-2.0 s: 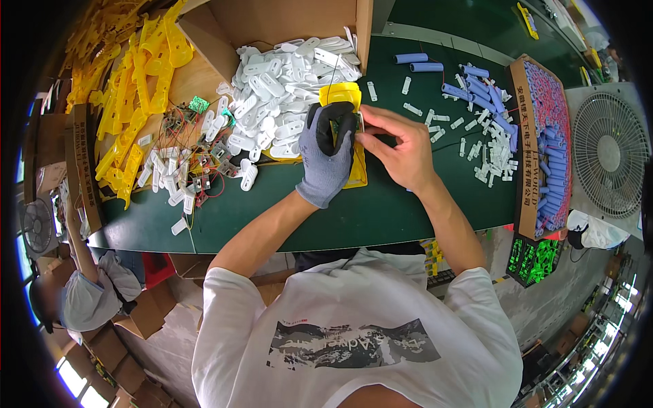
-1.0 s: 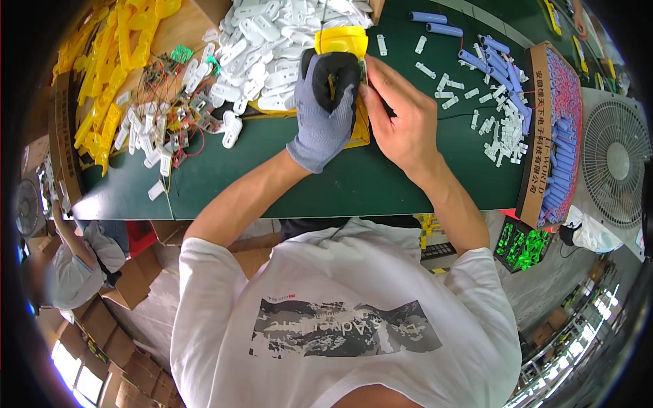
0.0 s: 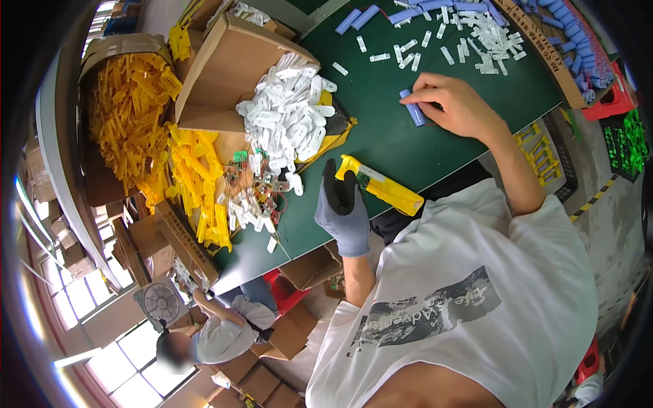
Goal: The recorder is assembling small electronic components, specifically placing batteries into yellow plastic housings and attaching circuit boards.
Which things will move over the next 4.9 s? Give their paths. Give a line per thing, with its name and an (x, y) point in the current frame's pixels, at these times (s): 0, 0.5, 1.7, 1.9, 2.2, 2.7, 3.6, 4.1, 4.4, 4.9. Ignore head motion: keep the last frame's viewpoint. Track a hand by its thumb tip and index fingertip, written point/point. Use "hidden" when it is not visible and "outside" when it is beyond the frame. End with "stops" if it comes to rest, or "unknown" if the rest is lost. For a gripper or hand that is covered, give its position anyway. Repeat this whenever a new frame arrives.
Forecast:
yellow plastic housing: (381, 186) (398, 172) (394, 145) (394, 143) (389, 147) (383, 150) (374, 155) (384, 153) (383, 149) (385, 147)
blue cylindrical battery: (412, 108) (392, 113) (403, 121) (404, 120) (402, 122) (396, 141) (384, 153) (388, 155) (388, 150) (388, 146)
small white plastic clip: (416, 62) (416, 62) (416, 62) (416, 62) (416, 62) (416, 62) (416, 62) (416, 62) (416, 62) (421, 83)
left hand: (350, 184)/(327, 162) (389, 192)/(395, 157) (401, 157)/(391, 137) (398, 156)/(393, 143) (379, 157)/(376, 146) (370, 159)/(367, 150) (366, 168)/(362, 153) (376, 165)/(370, 149) (374, 163)/(369, 148) (375, 159)/(368, 146)
right hand: (424, 108)/(409, 102) (395, 114)/(387, 104) (407, 123)/(408, 112) (407, 122)/(406, 111) (404, 124)/(407, 115) (402, 141)/(398, 128) (395, 151)/(386, 146) (405, 143)/(394, 132) (422, 55)/(421, 47) (424, 75)/(429, 77)

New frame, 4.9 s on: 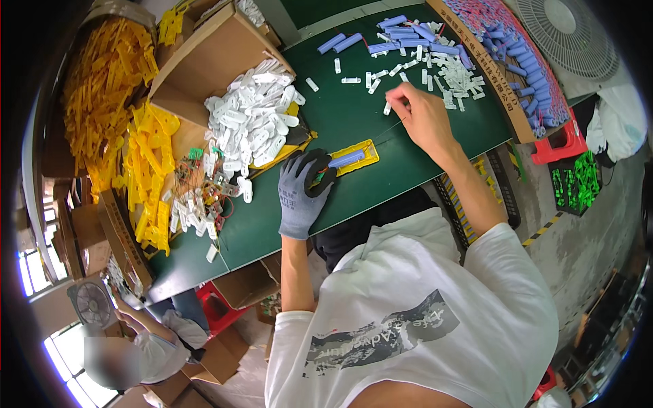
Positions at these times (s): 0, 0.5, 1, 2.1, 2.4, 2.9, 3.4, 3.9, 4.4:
yellow plastic housing: (342, 162) (343, 162) (345, 160) (348, 159) (350, 156) (368, 74) outside outside outside
blue cylindrical battery: (347, 159) (349, 158) (351, 155) (355, 155) (357, 152) (388, 78) outside outside outside
small white plastic clip: (388, 107) (369, 144) (372, 147) (367, 146) (372, 147) hidden hidden hidden hidden
left hand: (330, 173)/(326, 159) (334, 172)/(329, 158) (339, 170)/(332, 156) (339, 170)/(332, 157) (339, 168)/(332, 156) (315, 175)/(291, 148) (317, 186)/(310, 166) (307, 199)/(298, 185) (325, 179)/(314, 164)
right hand: (391, 101)/(395, 104) (378, 154)/(379, 149) (383, 156)/(386, 154) (384, 151)/(385, 146) (382, 155)/(383, 146) (410, 97)/(422, 86) outside outside outside

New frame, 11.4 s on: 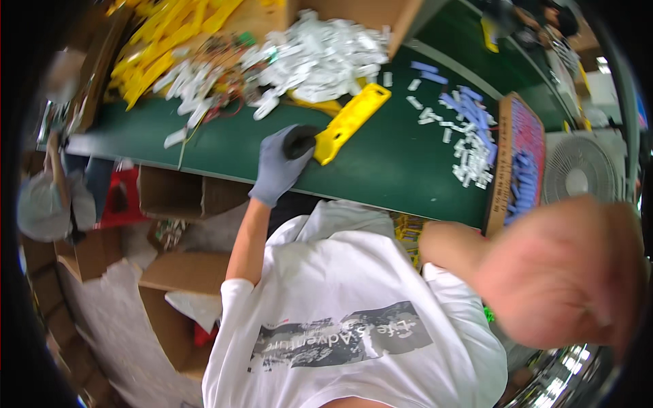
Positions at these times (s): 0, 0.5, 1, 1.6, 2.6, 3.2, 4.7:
yellow plastic housing: (351, 122) (359, 130) (361, 149) (330, 159) (318, 150) (338, 156) (338, 156)
green circuit board with wired white cap: hidden hidden hidden hidden (229, 78) (262, 106) (305, 224)
left hand: (311, 148)/(309, 135) (322, 143)/(320, 129) (315, 151)/(319, 132) (283, 148)/(289, 117) (222, 88)/(217, 69) (242, 112)/(244, 69) (286, 212)/(316, 225)

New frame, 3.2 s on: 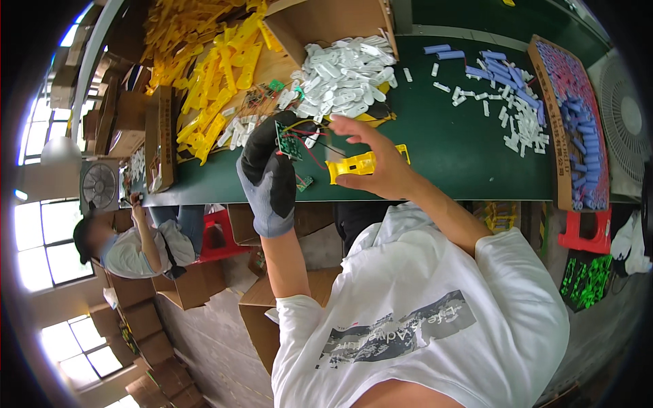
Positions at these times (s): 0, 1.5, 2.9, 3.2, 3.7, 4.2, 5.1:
green circuit board with wired white cap: (289, 143) (359, 228) (338, 164) (338, 162) (336, 162) (349, 175) (354, 191)
left hand: (273, 152)/(266, 119) (342, 221)/(374, 228) (344, 182)/(343, 153) (344, 178)/(339, 149) (337, 172)/(337, 150) (336, 190)/(326, 160) (354, 203)/(343, 181)
right hand: (342, 172)/(341, 123) (405, 147)/(412, 153) (411, 150)/(402, 139) (411, 150)/(402, 140) (396, 163)/(388, 149) (377, 175)/(378, 161) (377, 199)/(378, 187)

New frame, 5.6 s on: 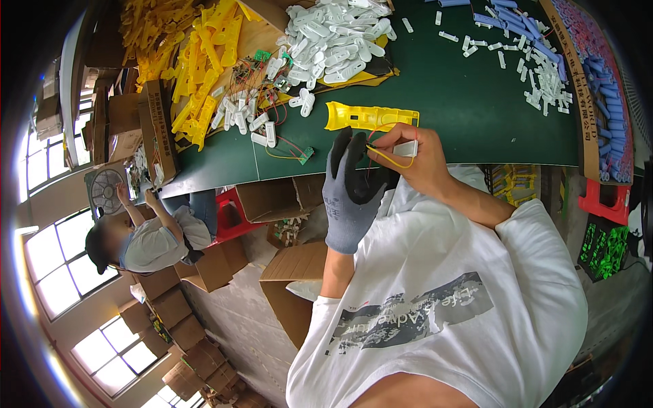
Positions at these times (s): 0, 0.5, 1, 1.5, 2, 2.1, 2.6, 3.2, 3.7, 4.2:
yellow plastic housing: (371, 117) (371, 117) (376, 122) (376, 122) (377, 123) (378, 124) (381, 110) (402, 112) (414, 114) (419, 119)
green circuit board with wired white cap: (363, 150) (350, 125) (354, 121) (355, 126) (355, 127) (356, 129) (353, 127) (370, 121) (387, 119) (394, 123)
left hand: (376, 174)/(357, 134) (351, 140)/(352, 110) (352, 139)/(359, 103) (350, 140)/(357, 108) (354, 143)/(360, 111) (354, 143)/(360, 112) (352, 137)/(355, 105) (374, 138)/(375, 103) (391, 133)/(390, 104) (401, 136)/(399, 109)
right hand: (373, 156)/(377, 149) (394, 141)/(396, 125) (405, 138)/(407, 120) (398, 138)/(399, 118) (410, 137)/(408, 117) (412, 138)/(409, 117) (423, 106)/(411, 89) (445, 93)/(417, 92) (451, 98)/(430, 96) (449, 104)/(439, 100)

